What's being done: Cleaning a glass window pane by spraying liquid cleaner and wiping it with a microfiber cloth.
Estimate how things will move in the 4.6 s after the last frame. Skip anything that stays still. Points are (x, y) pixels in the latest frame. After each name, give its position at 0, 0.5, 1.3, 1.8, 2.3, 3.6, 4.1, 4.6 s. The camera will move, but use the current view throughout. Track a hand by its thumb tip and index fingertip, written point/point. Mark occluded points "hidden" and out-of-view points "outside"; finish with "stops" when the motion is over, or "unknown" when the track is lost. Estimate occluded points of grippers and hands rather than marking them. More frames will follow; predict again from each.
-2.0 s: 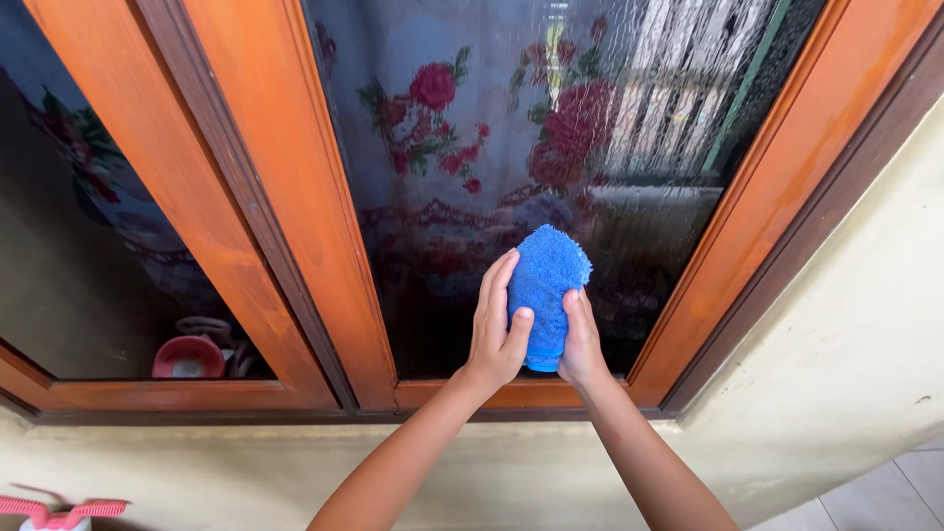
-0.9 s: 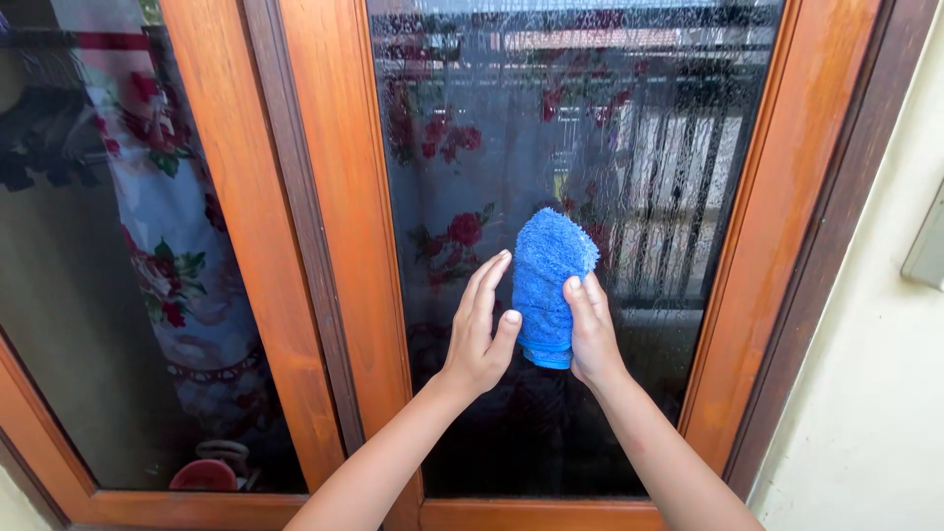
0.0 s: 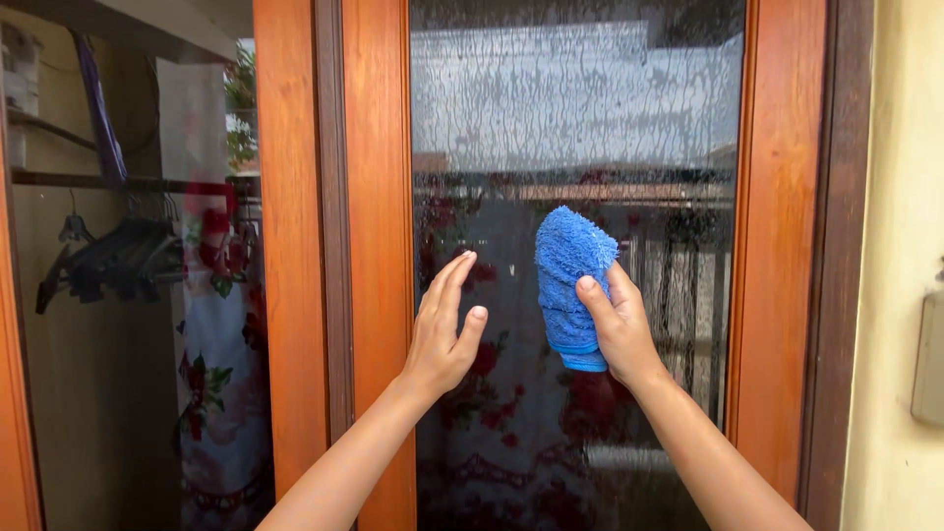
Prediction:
blue microfiber cloth: (572, 282) (585, 197) (601, 70) (588, 8) outside (424, 1) outside outside
left hand: (482, 306)/(470, 255) (459, 229)/(443, 182) (426, 130)/(403, 85) (418, 106)/(392, 59) (404, 87)/(394, 39) (406, 84)/(388, 23) (406, 87)/(392, 22) (401, 89)/(403, 22)
right hand: (583, 279)/(574, 246) (587, 203)/(590, 169) (593, 97)/(616, 55) (584, 42)/outside outside (436, 40)/(431, 6) outside outside

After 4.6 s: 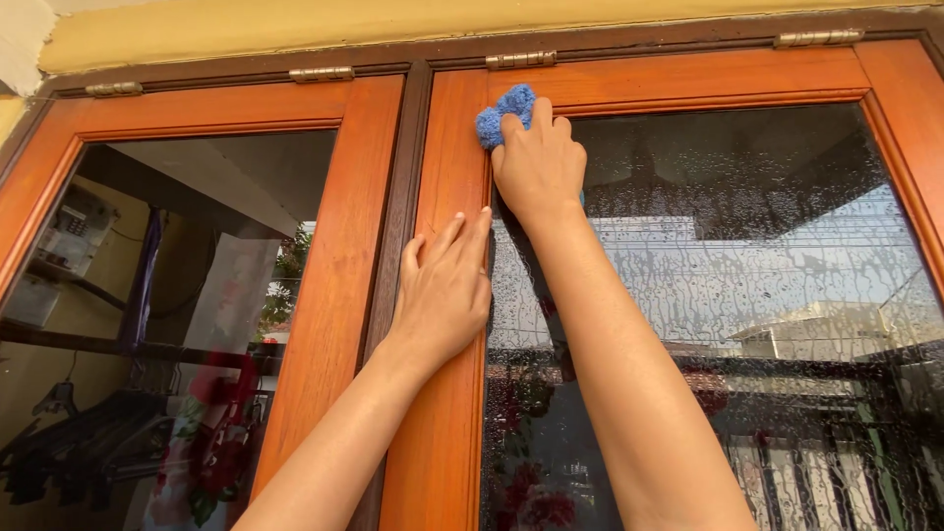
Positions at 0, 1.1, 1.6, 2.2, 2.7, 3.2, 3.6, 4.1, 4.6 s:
blue microfiber cloth: (504, 117) (595, 112) (659, 105) (748, 101) (809, 95) (823, 103) (839, 123) (843, 134) (822, 131)
left hand: (469, 276)/(480, 211) (465, 252)/(470, 199) (459, 243)/(466, 200) (451, 238)/(461, 201) (444, 242)/(456, 201) (447, 244)/(459, 203) (451, 243)/(462, 203) (455, 239)/(463, 203) (454, 246)/(457, 199)
right hand: (506, 145)/(513, 133) (595, 144)/(598, 123) (655, 138)/(661, 115) (740, 134)/(749, 109) (799, 128)/(811, 110) (813, 140)/(827, 118) (826, 163)/(841, 139) (814, 158)/(845, 148) (809, 152)/(823, 154)

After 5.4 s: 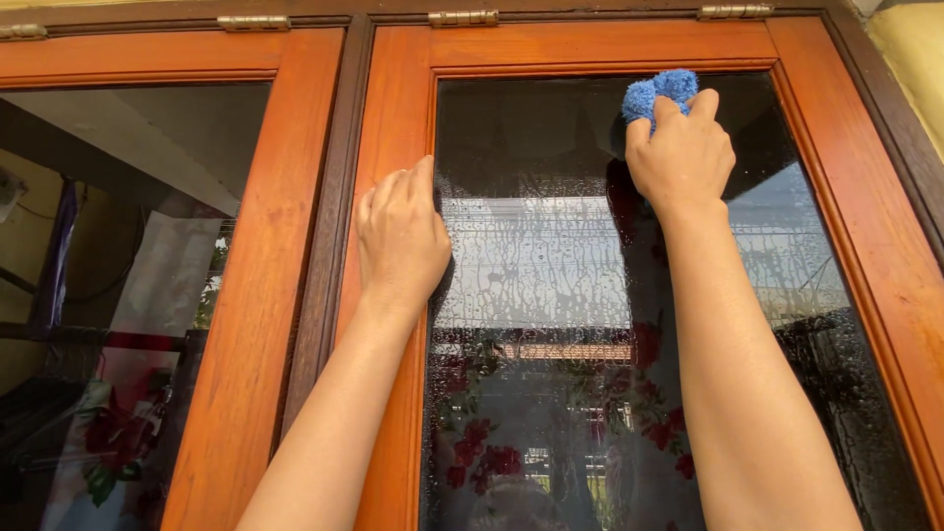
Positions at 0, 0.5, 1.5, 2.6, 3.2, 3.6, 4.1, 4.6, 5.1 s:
blue microfiber cloth: (658, 97) (586, 98) (459, 98) (453, 134) (454, 147) (463, 145) (522, 140) (564, 139) (609, 141)
left hand: (420, 206)/(423, 160) (421, 218)/(426, 171) (430, 218)/(423, 166) (429, 215)/(416, 156) (432, 218)/(418, 161) (430, 224)/(418, 166) (425, 230)/(414, 168) (415, 231)/(410, 174) (410, 234)/(418, 186)
right hand: (646, 120)/(659, 114) (576, 125)/(589, 121) (455, 127)/(462, 105) (447, 167)/(457, 140) (452, 185)/(455, 156) (462, 180)/(465, 154) (519, 175)/(523, 143) (557, 173)/(565, 143) (597, 176)/(609, 145)

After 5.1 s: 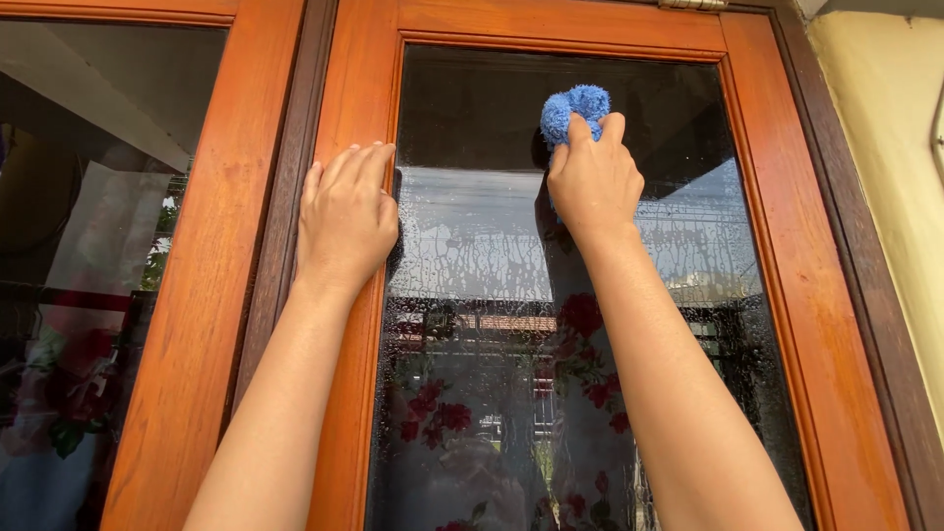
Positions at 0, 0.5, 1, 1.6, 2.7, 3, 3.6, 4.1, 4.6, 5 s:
blue microfiber cloth: (574, 115) (629, 121) (675, 130) (700, 138) (699, 185) (699, 188) (687, 187) (625, 173) (570, 164) (517, 154)
left hand: (374, 195)/(384, 146) (364, 196)/(376, 157) (356, 202)/(364, 164) (355, 210)/(360, 171) (348, 234)/(354, 200) (352, 236)/(358, 206) (356, 236)/(363, 206) (362, 236)/(367, 204) (376, 244)/(375, 202) (379, 241)/(377, 199)
right hand: (561, 149)/(574, 119) (614, 153)/(628, 128) (659, 158)/(675, 136) (685, 164)/(699, 145) (684, 220)/(698, 192) (678, 218)/(698, 194) (668, 214)/(688, 190) (607, 205)/(624, 181) (553, 197)/(570, 171) (500, 190)/(516, 159)

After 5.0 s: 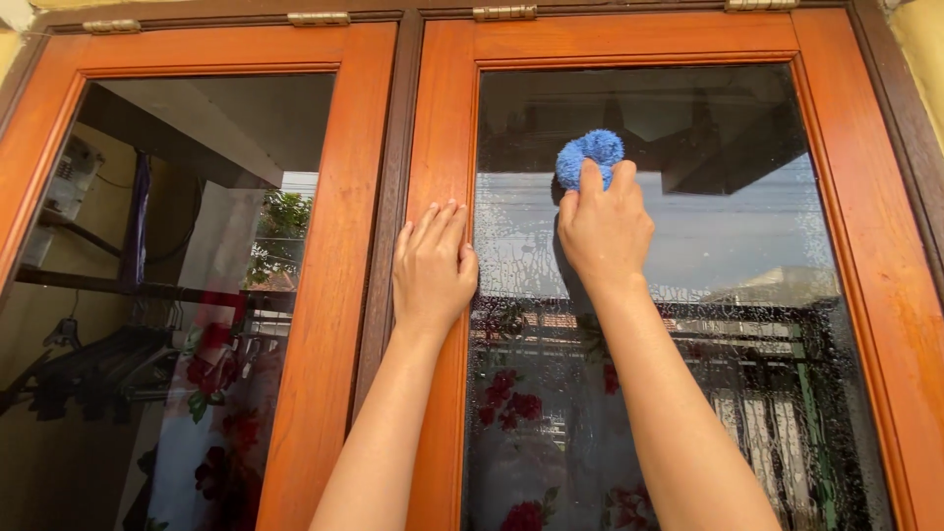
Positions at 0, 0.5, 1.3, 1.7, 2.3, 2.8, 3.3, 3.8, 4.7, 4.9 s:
blue microfiber cloth: (588, 159) (505, 157) (483, 174) (482, 198) (480, 224) (484, 236) (517, 235) (577, 229) (714, 224) (752, 222)
left hand: (462, 244)/(459, 207) (459, 246)/(458, 208) (456, 251)/(455, 212) (456, 258)/(450, 215) (457, 275)/(444, 215) (457, 281)/(447, 219) (454, 283)/(447, 227) (446, 282)/(442, 230) (438, 284)/(435, 238) (437, 285)/(433, 239)
right hand: (572, 194)/(587, 164) (494, 191)/(505, 164) (477, 208)/(484, 182) (475, 234)/(482, 202) (473, 261)/(479, 229) (487, 275)/(486, 239) (517, 276)/(519, 238) (576, 271)/(579, 231) (705, 261)/(717, 226) (739, 262)/(754, 226)

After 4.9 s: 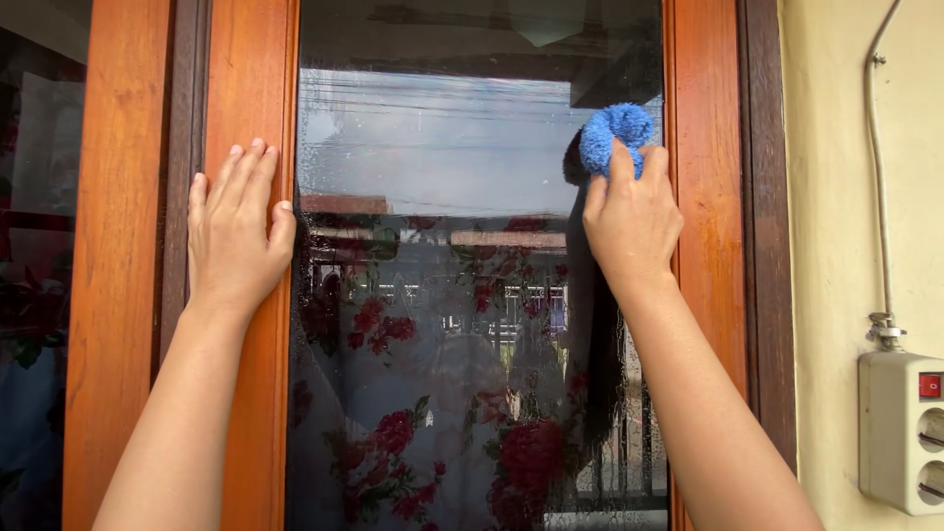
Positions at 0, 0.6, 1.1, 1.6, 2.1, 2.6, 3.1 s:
blue microfiber cloth: (617, 139) (648, 138) (652, 177) (655, 201) (652, 201) (584, 189) (501, 180)
left hand: (279, 206)/(269, 151) (274, 217)/(266, 166) (281, 218)/(270, 167) (280, 229)/(271, 179) (285, 237)/(272, 187) (288, 239)/(275, 189) (291, 248)/(277, 195)
right hand: (601, 182)/(618, 143) (630, 175)/(649, 142) (635, 212)/(651, 179) (636, 237)/(656, 203) (626, 228)/(650, 197) (561, 221)/(584, 187) (481, 214)/(500, 178)

